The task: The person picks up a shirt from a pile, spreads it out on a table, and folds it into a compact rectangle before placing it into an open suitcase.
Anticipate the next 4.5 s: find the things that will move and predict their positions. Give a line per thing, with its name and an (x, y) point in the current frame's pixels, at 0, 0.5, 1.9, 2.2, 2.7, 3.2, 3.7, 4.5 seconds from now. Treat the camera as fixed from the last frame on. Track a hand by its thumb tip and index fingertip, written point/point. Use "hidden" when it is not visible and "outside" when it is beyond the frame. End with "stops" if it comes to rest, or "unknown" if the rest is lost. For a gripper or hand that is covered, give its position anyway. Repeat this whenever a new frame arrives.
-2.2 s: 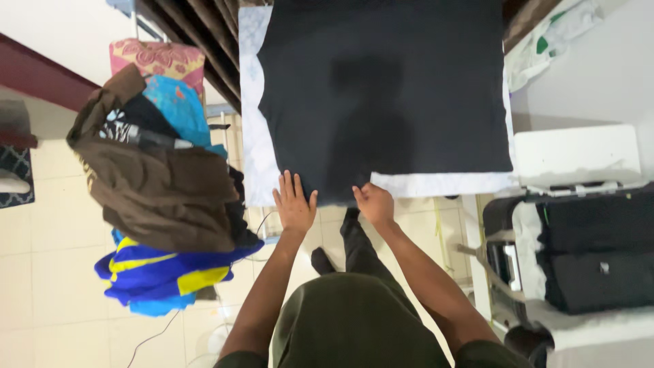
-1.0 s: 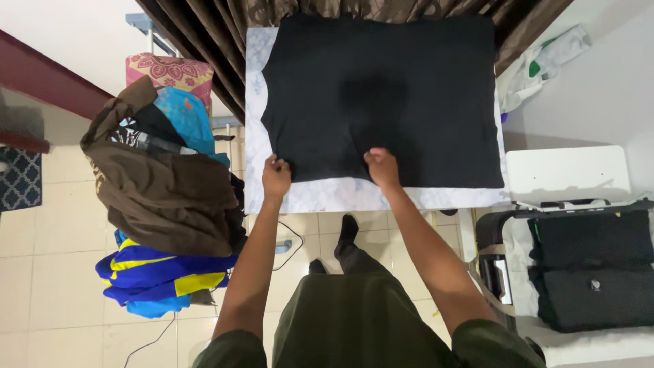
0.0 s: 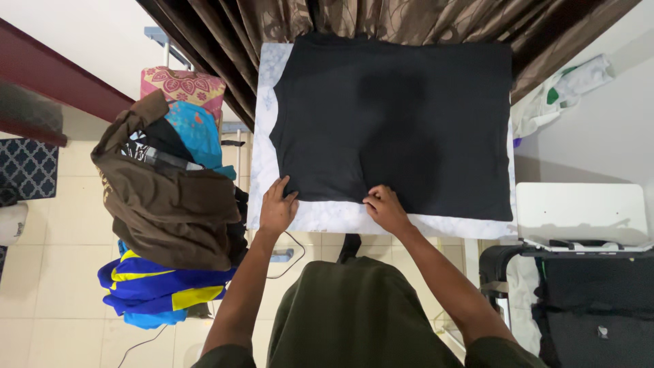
black T-shirt: (393, 125) (389, 104) (388, 107) (390, 106) (395, 107) (393, 108) (393, 109) (388, 102)
left hand: (296, 203)/(296, 191) (290, 136)/(285, 142) (420, 165)/(420, 147) (417, 166)/(411, 157) (424, 133)/(414, 132) (359, 130)/(350, 127) (304, 135)/(298, 127) (311, 129)/(302, 116)
right hand: (367, 206)/(365, 199) (369, 136)/(373, 132) (456, 187)/(458, 173) (490, 203)/(489, 191) (500, 153)/(507, 161) (479, 142)/(499, 130) (361, 138)/(362, 121) (368, 133)/(376, 116)

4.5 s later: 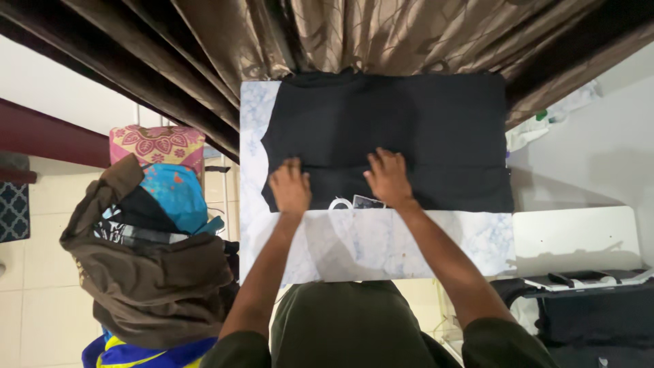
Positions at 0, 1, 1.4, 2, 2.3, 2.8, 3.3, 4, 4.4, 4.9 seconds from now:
black T-shirt: (386, 141) (375, 143) (381, 141) (383, 139) (385, 145) (387, 161) (385, 201) (388, 209) (388, 202) (390, 202)
left hand: (307, 173)/(296, 160) (405, 169)/(398, 158) (395, 169)/(391, 162) (363, 193)/(342, 169) (331, 188)/(310, 169) (326, 215)/(302, 191) (328, 262)/(300, 237) (314, 204)/(299, 189) (319, 140)/(307, 122) (316, 102)/(304, 103)
right hand: (367, 173)/(373, 156) (487, 183)/(501, 180) (472, 176)/(491, 165) (421, 192)/(438, 165) (372, 201)/(390, 171) (375, 214)/(399, 187) (377, 257)/(400, 227) (374, 189)/(385, 177) (348, 140)/(363, 124) (355, 106)/(369, 95)

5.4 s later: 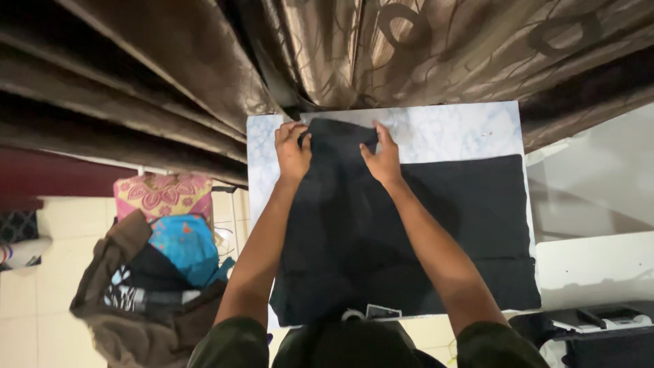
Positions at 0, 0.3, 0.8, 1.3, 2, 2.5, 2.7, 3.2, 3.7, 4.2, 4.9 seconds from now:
black T-shirt: (396, 237) (401, 246) (397, 239) (393, 243) (392, 239) (393, 237) (392, 238) (389, 238) (394, 237) (392, 248) (398, 263)
left hand: (308, 137)/(306, 129) (285, 212)/(289, 199) (291, 194)/(283, 195) (294, 174)/(286, 178) (292, 164)/(285, 166) (296, 167)/(283, 157) (320, 185)/(315, 165) (325, 191)/(309, 164) (295, 165)/(297, 154) (291, 201)/(292, 195) (295, 266)/(293, 258)
right hand: (361, 144)/(373, 123) (356, 219)/(356, 214) (358, 189)/(371, 186) (360, 178)/(366, 192) (370, 165)/(371, 168) (371, 170)/(376, 165) (366, 168)/(377, 157) (342, 204)/(357, 178) (365, 175)/(368, 169) (371, 195)/(368, 185) (372, 254)/(367, 246)

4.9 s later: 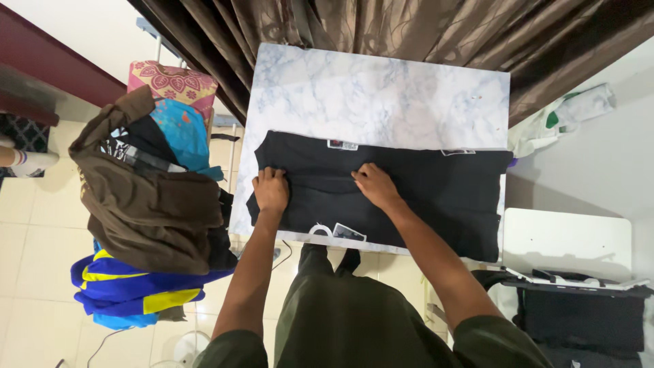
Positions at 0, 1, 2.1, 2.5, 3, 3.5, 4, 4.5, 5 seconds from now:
black T-shirt: (378, 196) (381, 190) (391, 197) (391, 194) (383, 195) (380, 198) (384, 194) (379, 190) (370, 179)
left hand: (284, 177)/(284, 171) (427, 188)/(429, 173) (456, 208)/(461, 203) (426, 199)/(430, 187) (361, 189)/(365, 181) (334, 164)/(338, 152) (313, 150)/(303, 130) (330, 164)/(328, 142) (353, 151)/(346, 129)
right hand: (356, 184)/(353, 175) (458, 183)/(458, 178) (500, 220)/(500, 212) (449, 203)/(453, 195) (422, 199)/(423, 197) (384, 177)/(382, 171) (387, 155)/(385, 150) (342, 172)/(357, 148) (361, 163)/(380, 142)

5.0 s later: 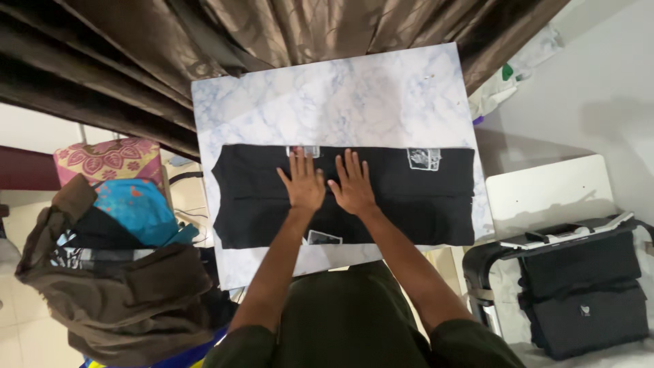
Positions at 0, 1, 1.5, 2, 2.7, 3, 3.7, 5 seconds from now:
black T-shirt: (345, 195) (345, 186) (346, 184) (348, 186) (349, 183) (345, 187) (336, 189) (331, 189)
left hand: (319, 173)/(305, 153) (384, 167)/(366, 144) (392, 167)/(381, 143) (432, 182)/(420, 150) (431, 184)/(422, 162) (460, 186)/(450, 180) (451, 175)/(440, 176) (423, 177)/(413, 155)
right hand: (331, 183)/(342, 156) (432, 151)/(435, 151) (464, 151)/(472, 145) (468, 154)/(474, 148) (460, 181)/(477, 169) (445, 206)/(465, 200) (444, 223)/(462, 208) (423, 234)/(431, 227)

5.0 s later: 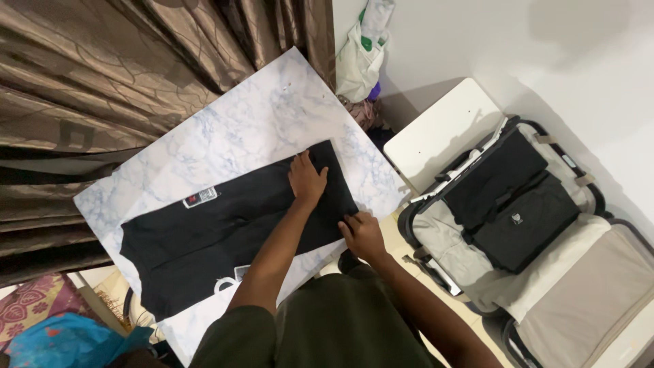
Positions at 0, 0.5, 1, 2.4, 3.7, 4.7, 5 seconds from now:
black T-shirt: (240, 227) (241, 221) (251, 215) (203, 230) (274, 220) (272, 214) (269, 213)
left hand: (326, 170)/(309, 155) (340, 161)/(328, 139) (349, 160)/(334, 146) (175, 218)/(172, 211) (234, 229)/(225, 222) (205, 201)/(206, 207) (209, 207)/(201, 210)
right hand: (340, 225)/(345, 215) (338, 225)/(349, 198) (354, 207)/(365, 195) (191, 276)/(190, 266) (295, 181)/(298, 168) (275, 153)/(285, 146) (278, 155)/(284, 150)

